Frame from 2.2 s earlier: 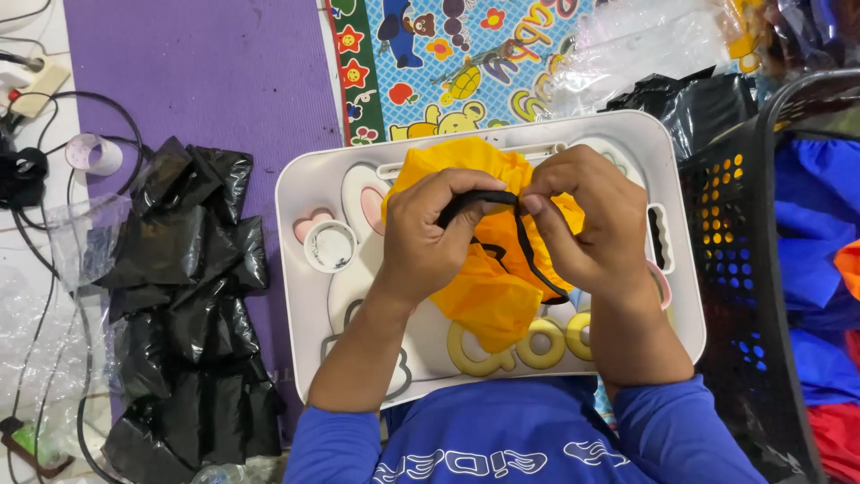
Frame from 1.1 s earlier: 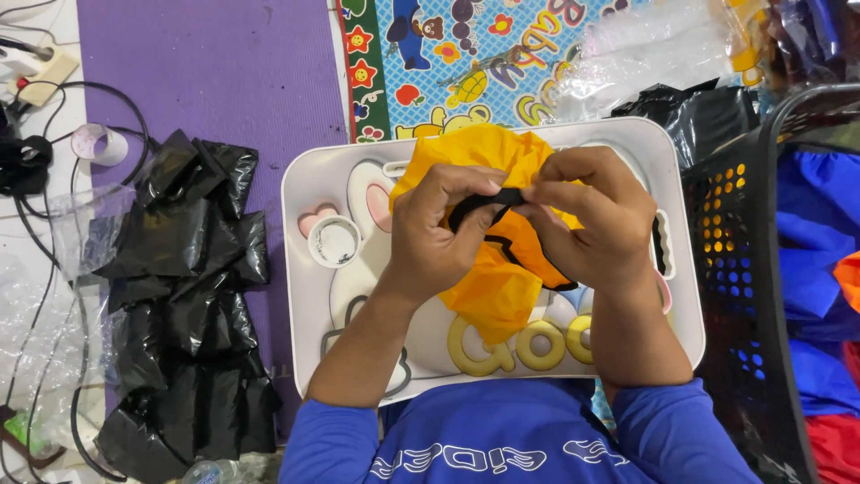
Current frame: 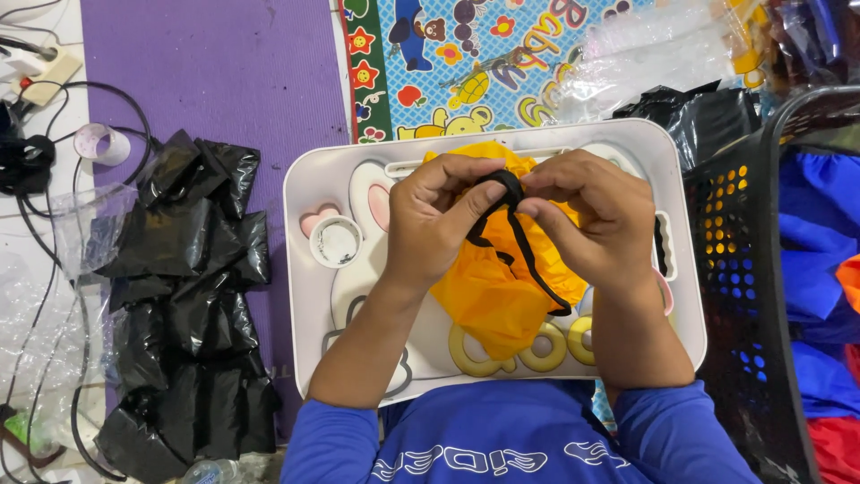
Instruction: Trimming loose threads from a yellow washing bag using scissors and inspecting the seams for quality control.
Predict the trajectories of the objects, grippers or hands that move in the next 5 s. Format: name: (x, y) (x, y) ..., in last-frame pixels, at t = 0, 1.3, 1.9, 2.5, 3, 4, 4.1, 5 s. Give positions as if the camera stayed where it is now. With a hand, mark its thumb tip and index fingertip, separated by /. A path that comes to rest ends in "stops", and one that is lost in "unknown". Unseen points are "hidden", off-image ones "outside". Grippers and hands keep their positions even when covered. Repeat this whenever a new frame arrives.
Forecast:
yellow washing bag with black trim: (500, 250) (497, 244) (496, 242) (492, 233) (494, 229) (500, 231) (500, 232) (497, 245)
left hand: (498, 186)/(497, 165) (510, 197)/(504, 174) (492, 181)/(485, 156) (503, 196)/(494, 180) (502, 196)/(495, 180) (483, 189)/(484, 176) (481, 191)/(481, 176) (498, 177)/(498, 193)
right hand: (521, 197)/(530, 181) (587, 179)/(571, 185) (673, 129)/(653, 124) (548, 171)/(552, 172) (544, 169)/(552, 173) (555, 179)/(557, 182) (571, 171)/(561, 178) (576, 158)/(580, 155)

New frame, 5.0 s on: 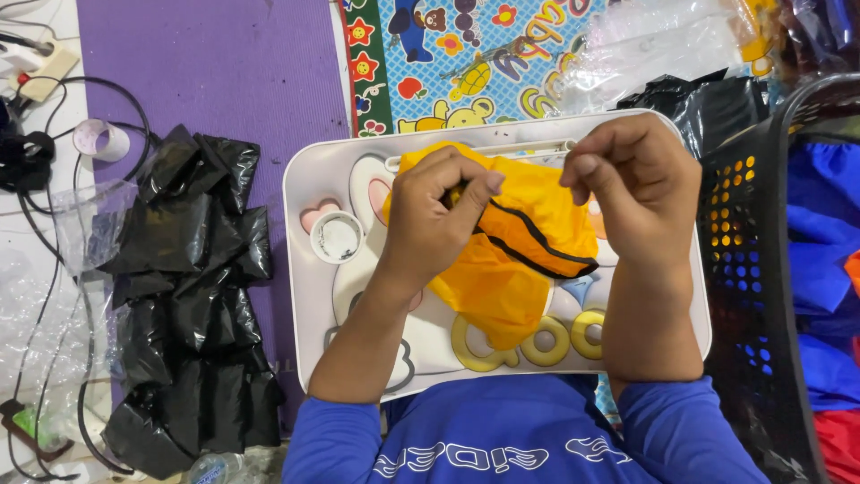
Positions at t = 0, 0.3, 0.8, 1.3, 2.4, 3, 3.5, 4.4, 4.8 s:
yellow washing bag with black trim: (500, 242) (500, 240) (500, 251) (504, 251) (495, 247) (485, 241) (483, 247) (505, 260) (511, 256)
pink-handled scissors: (628, 240) (628, 240) (628, 240) (628, 240) (628, 240) (628, 240) (628, 240) (642, 251) (639, 267)
left hand: (500, 172)/(500, 189) (476, 146)/(488, 170) (496, 187)/(496, 196) (500, 200)/(511, 157) (463, 155)/(476, 159) (487, 167)/(494, 173) (481, 174)/(490, 182) (504, 183)/(508, 203) (499, 179)/(506, 191)
right hand: (581, 151)/(585, 148) (507, 200)/(510, 170) (544, 156)/(545, 148) (542, 159)/(547, 154) (526, 182)/(539, 167) (514, 188)/(520, 188) (640, 227)/(654, 219) (638, 299)/(659, 290) (639, 339)/(634, 311)

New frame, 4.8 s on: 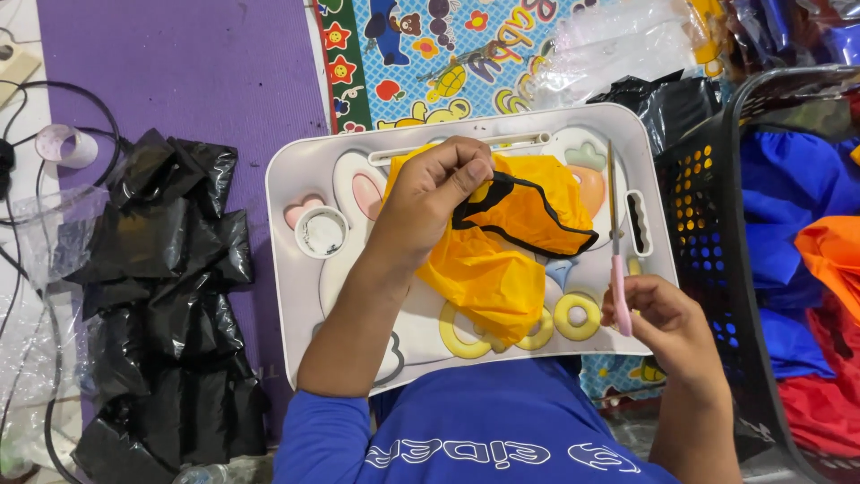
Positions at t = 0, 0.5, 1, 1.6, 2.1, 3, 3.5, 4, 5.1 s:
yellow washing bag with black trim: (497, 237) (502, 237) (501, 238) (505, 234) (503, 232) (502, 232) (497, 234) (506, 235) (486, 216)
pink-handled scissors: (615, 245) (593, 257) (591, 249) (615, 253) (527, 292) (534, 283) (598, 246) (635, 237) (638, 234)
left hand: (484, 163)/(491, 175) (494, 167)/(498, 177) (496, 174)/(496, 183) (478, 152)/(481, 162) (484, 154)/(487, 161) (493, 165)/(491, 176) (456, 136)/(470, 157) (483, 177)/(493, 148) (459, 158)/(462, 137)
right hand: (618, 317)/(612, 292) (609, 324)/(624, 289) (620, 312)/(631, 278) (613, 332)/(612, 307) (591, 358)/(541, 351) (596, 344)/(555, 349) (594, 310)/(598, 295) (640, 273)/(652, 273) (577, 85)/(559, 121)

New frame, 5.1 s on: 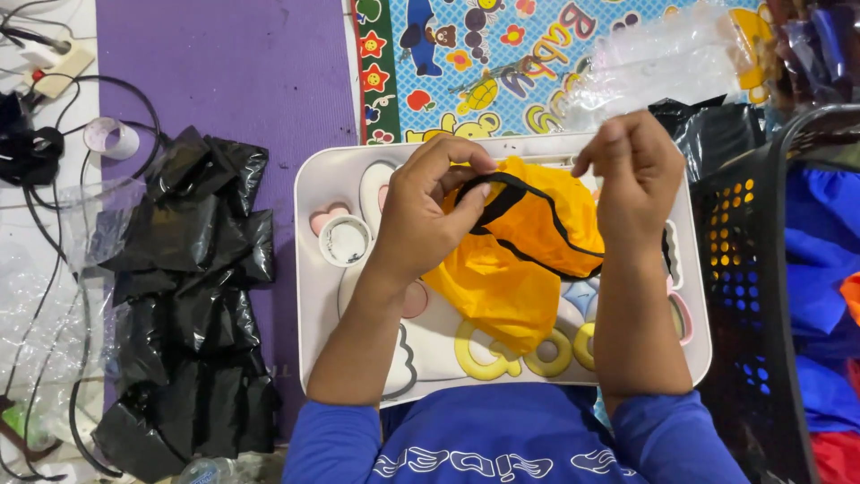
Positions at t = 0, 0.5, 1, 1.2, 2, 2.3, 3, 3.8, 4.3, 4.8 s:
yellow washing bag with black trim: (511, 247) (517, 239) (523, 228) (531, 230) (523, 212) (509, 195) (508, 198) (503, 199) (502, 214) (504, 214)
left hand: (488, 186)/(493, 167) (497, 189)/(512, 182) (514, 195)/(491, 162) (505, 178)/(508, 171) (510, 181)/(503, 143) (519, 190)/(493, 134) (507, 178)/(485, 136) (537, 201)/(510, 150) (531, 195)/(500, 156) (545, 199)/(510, 155)
right hand: (616, 120)/(593, 153) (551, 174)/(563, 169) (562, 184)/(611, 188) (550, 188)/(585, 181) (538, 192)/(559, 173) (530, 205)/(564, 211) (568, 181)/(575, 179) (560, 175)/(550, 181) (557, 176)/(543, 181) (563, 175)/(558, 184)

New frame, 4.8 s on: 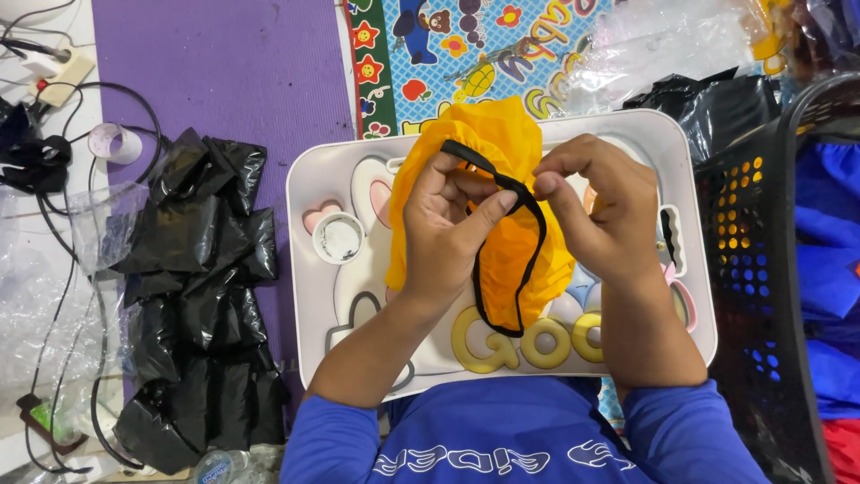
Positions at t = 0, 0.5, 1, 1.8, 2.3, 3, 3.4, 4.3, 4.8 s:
yellow washing bag with black trim: (484, 210) (508, 187) (515, 174) (504, 156) (512, 173) (505, 172) (501, 160) stops
left hand: (525, 193)/(488, 148) (518, 147)/(503, 112) (538, 143)/(533, 133) (530, 142)/(516, 125) (547, 154)/(526, 133) (531, 153)/(516, 132) (526, 151)/(520, 142) (540, 160)/(522, 142) (544, 161)/(530, 140)
right hand: (542, 167)/(539, 177) (577, 146)/(570, 147) (560, 151)/(560, 177) (559, 142)/(566, 137) (555, 159)/(557, 143) (556, 163)/(567, 146) (537, 161)/(561, 133) (564, 137)/(562, 139) (565, 135)/(572, 120)

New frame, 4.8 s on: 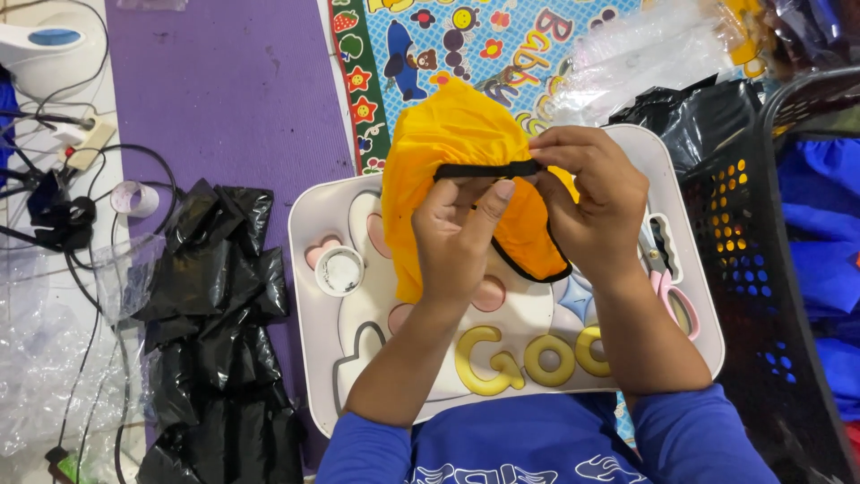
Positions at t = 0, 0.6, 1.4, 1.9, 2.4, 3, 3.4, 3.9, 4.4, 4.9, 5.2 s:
yellow washing bag with black trim: (473, 186) (473, 206) (474, 263) (473, 267) (469, 263) (463, 266) (470, 266) (471, 268) stops
pink-handled scissors: (654, 263) (654, 263) (654, 263) (654, 263) (654, 263) (654, 263) (654, 272) (651, 282) (594, 285) (580, 280) (583, 277)
left hand: (513, 187)/(500, 169) (511, 205)/(511, 150) (503, 202)/(506, 181) (501, 208)/(503, 192) (476, 190)/(471, 176) (468, 186)/(469, 163) (476, 188)/(477, 168) (493, 198)/(496, 183) (510, 207)/(521, 202) (515, 211)/(530, 209) (518, 212)/(530, 211)
right hand: (532, 162)/(535, 148) (527, 180)/(525, 168) (523, 180)/(525, 176) (514, 194)/(512, 185) (591, 210)/(585, 198) (660, 309)/(678, 294) (658, 323)/(675, 305) (650, 338)/(642, 317) (572, 347)/(599, 298) (574, 330)/(598, 294) (582, 322)/(597, 296)

